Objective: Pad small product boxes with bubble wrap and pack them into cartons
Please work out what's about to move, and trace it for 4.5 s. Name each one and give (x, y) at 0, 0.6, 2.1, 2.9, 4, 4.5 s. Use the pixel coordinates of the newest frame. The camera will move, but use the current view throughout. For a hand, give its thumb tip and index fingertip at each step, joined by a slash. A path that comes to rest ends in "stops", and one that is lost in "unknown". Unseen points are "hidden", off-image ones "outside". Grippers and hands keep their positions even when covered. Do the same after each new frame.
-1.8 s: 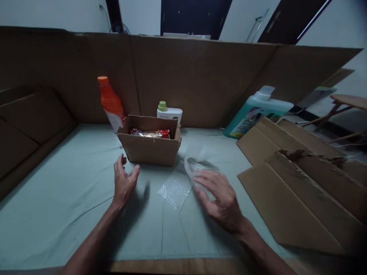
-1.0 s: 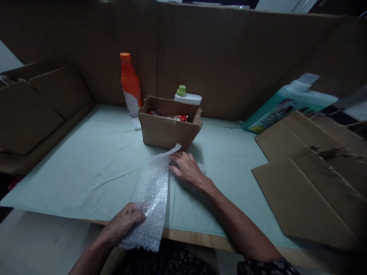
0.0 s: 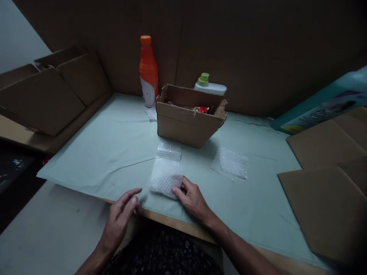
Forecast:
cardboard box with shiny snack packet: (189, 118) (189, 118) (189, 118) (189, 115) (193, 118) (142, 146)
bubble wrap strip: (167, 174) (165, 170) (175, 192) hidden hidden (170, 144)
left hand: (138, 195)/(144, 191) (153, 193)/(160, 190) (171, 196)/(170, 180) (176, 120)/(182, 119) (174, 124)/(170, 110) (130, 174)/(115, 156)
right hand: (172, 187)/(170, 187) (172, 192)/(166, 188) (180, 199)/(177, 183) (211, 119)/(212, 123) (210, 138)/(213, 126) (179, 162)/(176, 145)

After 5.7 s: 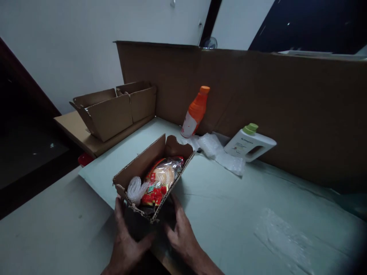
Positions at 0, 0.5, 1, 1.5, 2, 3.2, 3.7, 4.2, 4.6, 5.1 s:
cardboard box with shiny snack packet: (154, 180) (152, 128) (153, 113) stops
bubble wrap strip: (136, 189) (140, 129) hidden hidden hidden hidden hidden hidden hidden hidden
bubble wrap strip: (284, 239) (284, 239) (284, 239) (284, 239) (284, 239) (284, 239) (284, 239) (254, 213) (298, 228) (298, 228)
cardboard box with red packet: outside outside outside outside outside outside (190, 220) (195, 201) (239, 193) (247, 172)
left hand: (147, 219)/(113, 194) (151, 149)/(129, 132) (155, 130)/(141, 121) (158, 158)/(153, 150) (181, 214)/(179, 194) (196, 273)/(186, 224) unknown
right hand: (165, 221)/(170, 192) (156, 156)/(159, 142) (157, 154)/(157, 143) (152, 164)/(151, 163) outside outside (224, 258)/(218, 222) (251, 227)/(247, 214) (258, 238)/(256, 213) (254, 203)/(256, 186)

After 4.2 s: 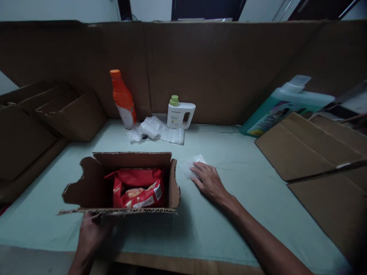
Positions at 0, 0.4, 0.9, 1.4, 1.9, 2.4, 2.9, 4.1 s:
bubble wrap strip: (193, 166) (210, 162) (210, 162) (199, 166) (169, 199) (171, 208) (163, 204) (149, 219)
cardboard box with red packet: (129, 187) (161, 160) (169, 138) stops
bubble wrap strip: (135, 134) (135, 134) (135, 134) (135, 134) (135, 134) (135, 134) (135, 134) (107, 163)
left hand: (114, 209)/(103, 208) (146, 178)/(135, 169) (155, 155)/(146, 145) (154, 163)/(142, 149) (157, 200)/(144, 183) (138, 199)/(147, 186) (136, 175)/(142, 164) (104, 183)/(106, 184)
right hand: (193, 177)/(190, 169) (189, 185)/(187, 167) (186, 160)/(187, 145) (198, 174)/(199, 158) (189, 197)/(182, 194) (191, 223)/(193, 230) (185, 199)/(182, 200) (165, 190)/(162, 186)

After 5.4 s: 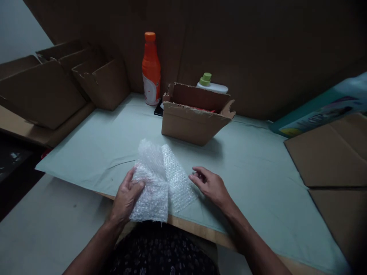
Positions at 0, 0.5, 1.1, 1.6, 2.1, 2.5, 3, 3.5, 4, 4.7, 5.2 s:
bubble wrap strip: (179, 182) (211, 187) (183, 176) (163, 181) (161, 183) (163, 183) (167, 171) (170, 176) (170, 173) (172, 186) (239, 68)
bubble wrap strip: (151, 184) (154, 183) (163, 199) (161, 220) (159, 221) (159, 222) (169, 180) (170, 185) (169, 178) (173, 189) (240, 118)
left hand: (148, 181)/(140, 168) (149, 169)/(140, 148) (157, 209)/(158, 193) (156, 210)/(149, 213) (151, 214)/(151, 214) (151, 208)/(156, 203) (158, 207)/(165, 191) (157, 193)/(167, 191) (160, 182)/(159, 170) (170, 190)/(169, 182) (172, 118)/(182, 101)
right hand: (188, 177)/(188, 173) (216, 175)/(216, 170) (193, 177)/(191, 166) (174, 184)/(174, 172) (172, 198)/(170, 191) (186, 226)/(177, 199) (175, 182)/(182, 164) (176, 194)/(170, 187) (177, 188)/(173, 181) (178, 194)/(175, 182) (247, 120)/(245, 112)

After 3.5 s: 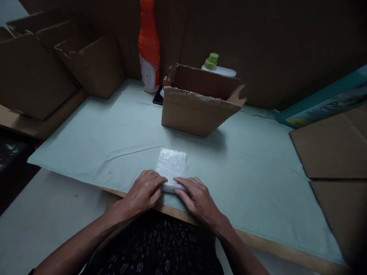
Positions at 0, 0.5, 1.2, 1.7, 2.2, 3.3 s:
bubble wrap strip: (171, 170) (170, 166) (174, 182) (261, 89) (183, 92) (176, 93)
bubble wrap strip: (171, 177) (169, 170) (174, 182) (256, 100) (182, 96) (175, 96)
left hand: (157, 186)/(168, 183) (160, 175)/(159, 162) (171, 183)/(170, 175) (174, 105)/(185, 84) (173, 112)/(180, 107) (169, 114)/(162, 96)
right hand: (177, 187)/(171, 180) (178, 181)/(174, 174) (179, 187)/(176, 175) (266, 104)/(262, 96) (183, 92)/(182, 94) (216, 126)/(218, 121)

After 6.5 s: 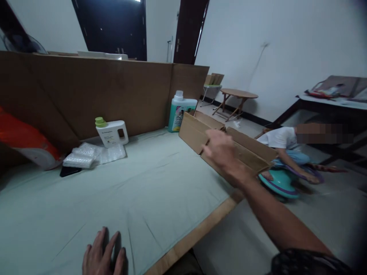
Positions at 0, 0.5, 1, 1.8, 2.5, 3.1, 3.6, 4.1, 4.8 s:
cardboard box with red and pink packets: (238, 157) (207, 177) (115, 197) (127, 151) (132, 150) (125, 154) stops
bubble wrap strip: (79, 160) (79, 160) (79, 160) (79, 160) (84, 155) (118, 247) (115, 253) (119, 222) (122, 229)
right hand: (202, 148)/(203, 139) (205, 177)/(202, 177) (167, 179)/(165, 173) (147, 169)/(152, 167) (152, 168)/(155, 165) (152, 171)/(154, 164) (125, 221)/(127, 221) (136, 209)/(140, 201) (135, 221)/(128, 209)

